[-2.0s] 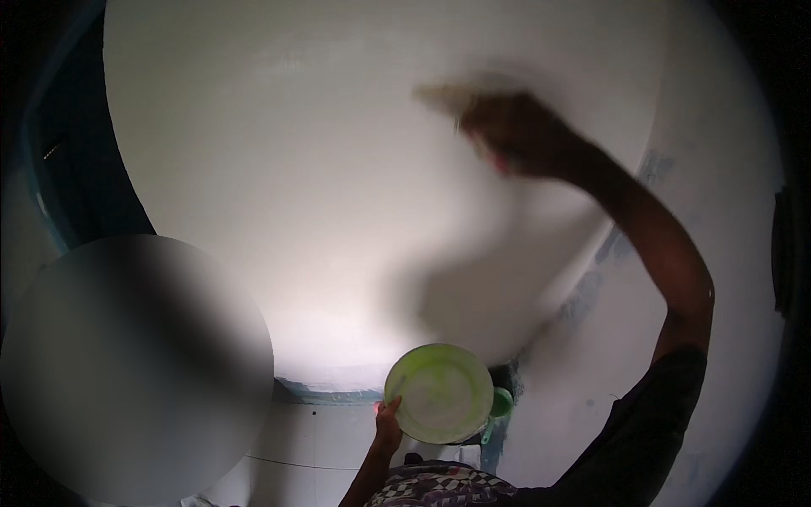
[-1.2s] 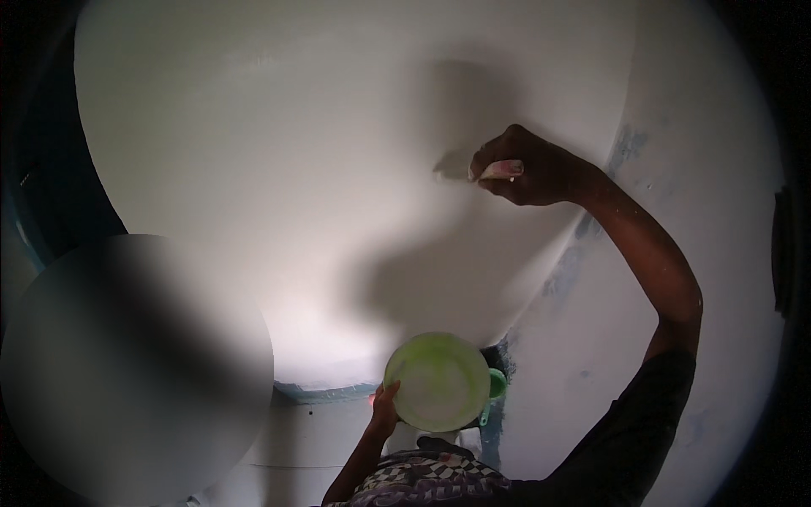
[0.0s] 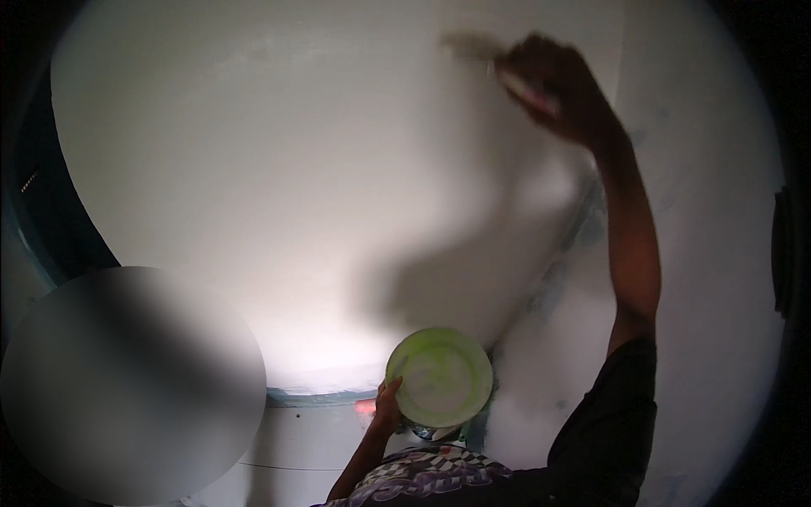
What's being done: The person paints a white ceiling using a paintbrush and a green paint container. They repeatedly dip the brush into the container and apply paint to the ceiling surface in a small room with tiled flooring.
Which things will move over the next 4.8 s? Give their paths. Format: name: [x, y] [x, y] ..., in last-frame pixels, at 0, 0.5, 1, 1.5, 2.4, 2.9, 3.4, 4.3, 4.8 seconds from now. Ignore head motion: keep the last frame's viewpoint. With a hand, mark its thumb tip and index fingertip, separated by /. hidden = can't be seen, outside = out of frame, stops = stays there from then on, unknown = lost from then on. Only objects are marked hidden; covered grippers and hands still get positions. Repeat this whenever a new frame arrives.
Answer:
paintbrush with pink handle: [499, 68] [599, 11] [583, 49] [568, 82] [627, 74] [560, 110] [465, 139] [344, 37] [291, 159]
round green paint dish: [438, 376] [449, 375] [446, 373] [463, 372] [468, 367] [465, 367] [441, 359] [388, 366] [379, 376]
left hand: [399, 379]/[404, 372] [407, 377]/[413, 371] [405, 376]/[410, 369] [426, 374]/[428, 367] [435, 367]/[437, 362] [434, 369]/[434, 362] [405, 361]/[408, 355] [352, 368]/[358, 362] [344, 375]/[351, 368]
right hand: [517, 85]/[498, 63] [561, 3]/outside outside [580, 87]/[578, 75] [623, 68]/[625, 63] [565, 117]/[566, 104] [475, 142]/[473, 128] [350, 53]/[333, 43] [305, 160]/[295, 151]

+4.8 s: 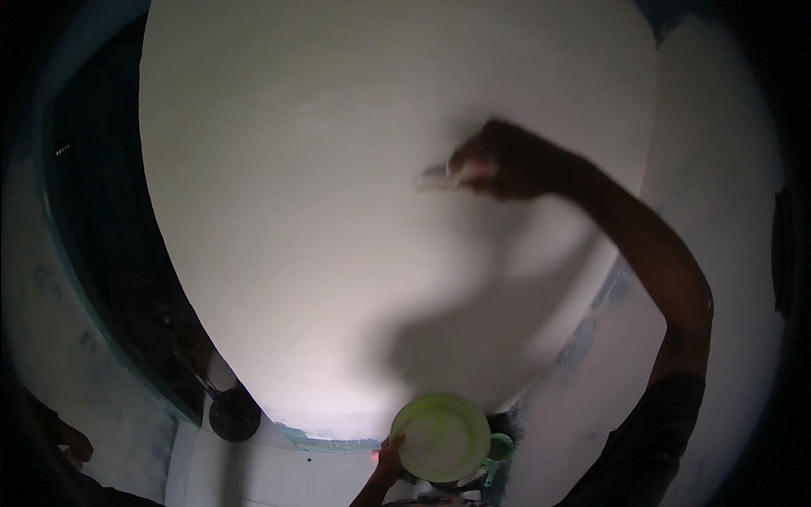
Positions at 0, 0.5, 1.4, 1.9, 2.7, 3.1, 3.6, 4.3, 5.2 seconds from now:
paintbrush with pink handle: [454, 175] [417, 160] [397, 42] [334, 243] [301, 168] [306, 64] [276, 51] [231, 54] [285, 36]
round green paint dish: [441, 437] [416, 451] [410, 434] [383, 439] [357, 440] [347, 441] [346, 442] [323, 444] [336, 441]
left hand: [402, 437]/[406, 430] [376, 450]/[381, 448] [369, 439]/[374, 435] [345, 440]/[352, 436] [317, 440]/[323, 435] [306, 440]/[315, 436] [306, 439]/[315, 435] [284, 441]/[292, 437] [296, 440]/[305, 435]
right hand: [469, 179]/[462, 167] [426, 178]/[421, 171] [402, 47]/[392, 41] [352, 249]/[341, 239] [306, 178]/[300, 172] [306, 65]/[296, 56] [276, 8]/[282, 9] [234, 51]/[223, 46] [286, 38]/[285, 29]

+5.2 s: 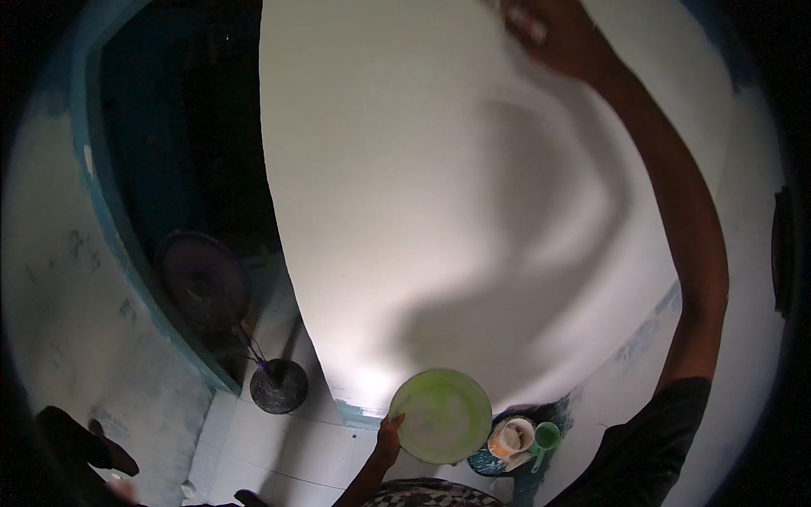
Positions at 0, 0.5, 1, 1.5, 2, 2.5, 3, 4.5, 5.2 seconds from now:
paintbrush with pink handle: [512, 15] [455, 21] [382, 168] [342, 177] [383, 24] [374, 46] [378, 230] [550, 115] [582, 102]
round green paint dish: [440, 416] [430, 415] [406, 419] [399, 417] [396, 417] [401, 421] [409, 424] [457, 417] [472, 420]
left hand: [401, 416]/[406, 410] [390, 416]/[396, 411] [366, 417]/[370, 411] [360, 413]/[364, 407] [355, 415]/[359, 408] [362, 412]/[369, 408] [369, 412]/[378, 411] [420, 409]/[425, 407] [436, 418]/[438, 414]
right hand: [513, 17]/[511, 8] [459, 21]/[479, 27] [394, 167]/[398, 171] [360, 197]/[346, 195] [381, 38]/[370, 25] [379, 60]/[371, 48] [395, 244]/[382, 237] [554, 129]/[547, 115] [587, 111]/[582, 99]

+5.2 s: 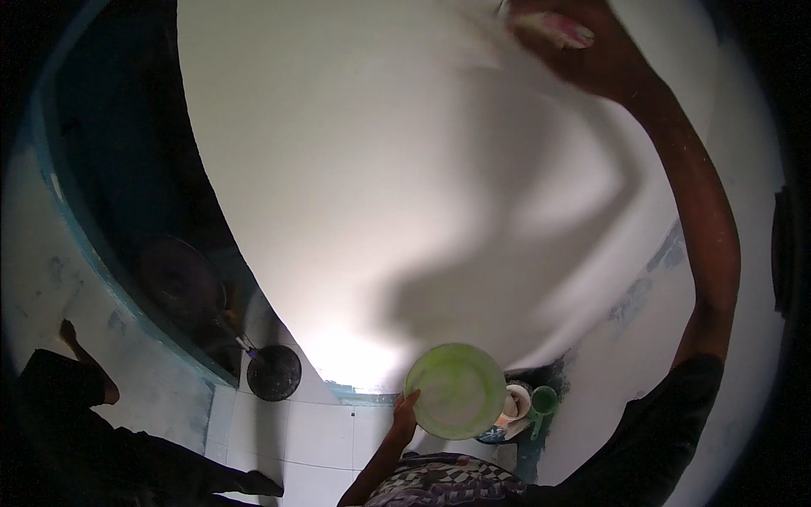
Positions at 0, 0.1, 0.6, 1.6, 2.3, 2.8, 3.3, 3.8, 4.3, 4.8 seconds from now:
paintbrush with pink handle: [513, 23] [562, 14] [521, 47] [548, 190] [554, 282] [620, 204] [639, 229] [570, 315] [582, 303] [670, 234]
round green paint dish: [455, 390] [453, 393] [437, 410] [490, 398] [512, 384] [525, 374] [528, 382] [520, 399] [528, 417] [568, 399]
left hand: [416, 391]/[420, 386] [415, 392]/[420, 386] [398, 407]/[403, 400] [453, 395]/[456, 390] [480, 386]/[481, 381] [494, 377]/[493, 372] [495, 386]/[493, 380] [487, 401]/[484, 395] [497, 417]/[495, 410] [538, 400]/[535, 396]
right hand: [521, 32]/[512, 19] [537, 14]/[530, 2] [544, 72]/[526, 44] [566, 221]/[558, 210] [562, 315]/[557, 299] [613, 234]/[619, 216] [637, 242]/[640, 236] [579, 340]/[575, 329] [584, 332]/[581, 319] [664, 269]/[666, 253]

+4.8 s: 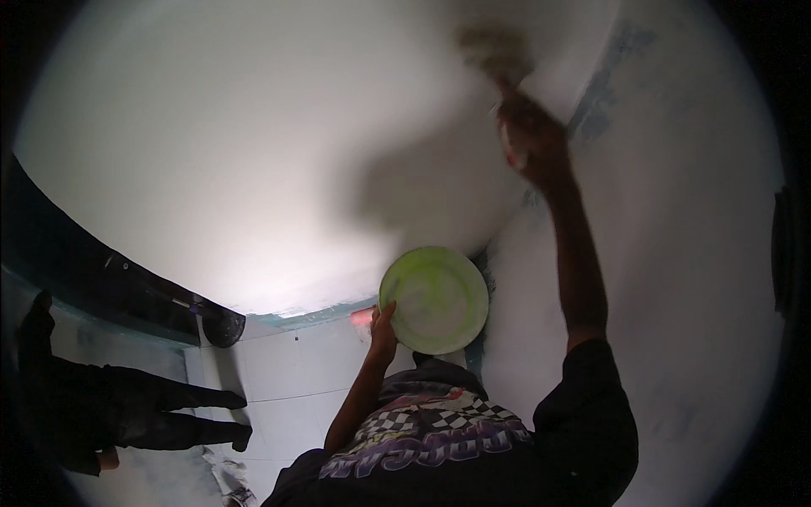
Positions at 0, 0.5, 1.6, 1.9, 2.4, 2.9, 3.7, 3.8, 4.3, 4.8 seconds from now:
paintbrush with pink handle: [504, 86] [504, 139] [514, 178] [599, 68] [524, 151] [447, 219] [356, 211] [348, 159] [325, 241] [319, 204]
round green paint dish: [433, 300] [449, 285] [481, 256] [488, 260] [475, 274] [434, 287] [366, 319] [362, 321] [346, 317] [345, 318]
left hand: [390, 302]/[395, 298] [406, 291]/[409, 287] [443, 259]/[443, 254] [448, 261]/[447, 255] [436, 279]/[435, 274] [396, 293]/[396, 288] [326, 321]/[332, 316] [321, 327]/[328, 323] [310, 327]/[318, 322] [310, 331]/[315, 324]
right hand: [508, 136]/[497, 112] [507, 154]/[510, 146] [517, 188]/[520, 182] [590, 89]/[596, 84] [525, 163]/[529, 155] [449, 230]/[450, 221] [354, 226]/[354, 223] [347, 176]/[347, 171] [328, 250]/[326, 245] [316, 227]/[315, 215]

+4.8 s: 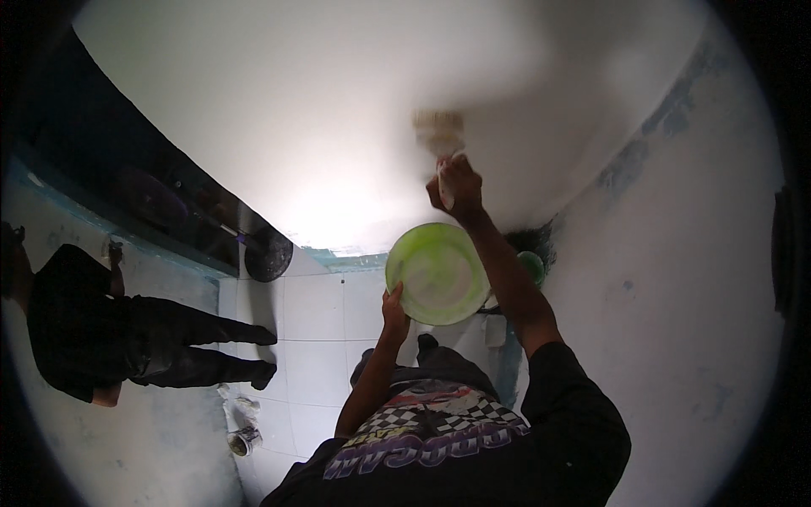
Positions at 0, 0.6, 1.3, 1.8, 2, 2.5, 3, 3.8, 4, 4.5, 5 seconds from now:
paintbrush with pink handle: [444, 152] [399, 131] [360, 147] [371, 146] [363, 192] [332, 167] [313, 199] [264, 200] [270, 196] [237, 198] [245, 205]
round green paint dish: [437, 274] [401, 277] [379, 295] [383, 298] [383, 302] [363, 311] [340, 321] [329, 324] [326, 320] [317, 304] [310, 302]
left hand: [399, 283]/[403, 277] [362, 283]/[368, 276] [345, 302]/[349, 298] [350, 311]/[352, 306] [352, 314]/[355, 311] [331, 319]/[336, 317] [310, 331]/[314, 328] [300, 332]/[306, 329] [297, 328]/[303, 324] [291, 312]/[297, 308] [287, 310]/[291, 304]
right hand: [436, 176]/[439, 163] [396, 153]/[397, 150] [360, 166]/[357, 165] [365, 145]/[365, 146] [361, 209]/[361, 202] [324, 156]/[323, 158] [313, 204]/[316, 204] [258, 192]/[256, 194] [266, 216]/[266, 211] [239, 199]/[234, 199] [246, 214]/[241, 207]

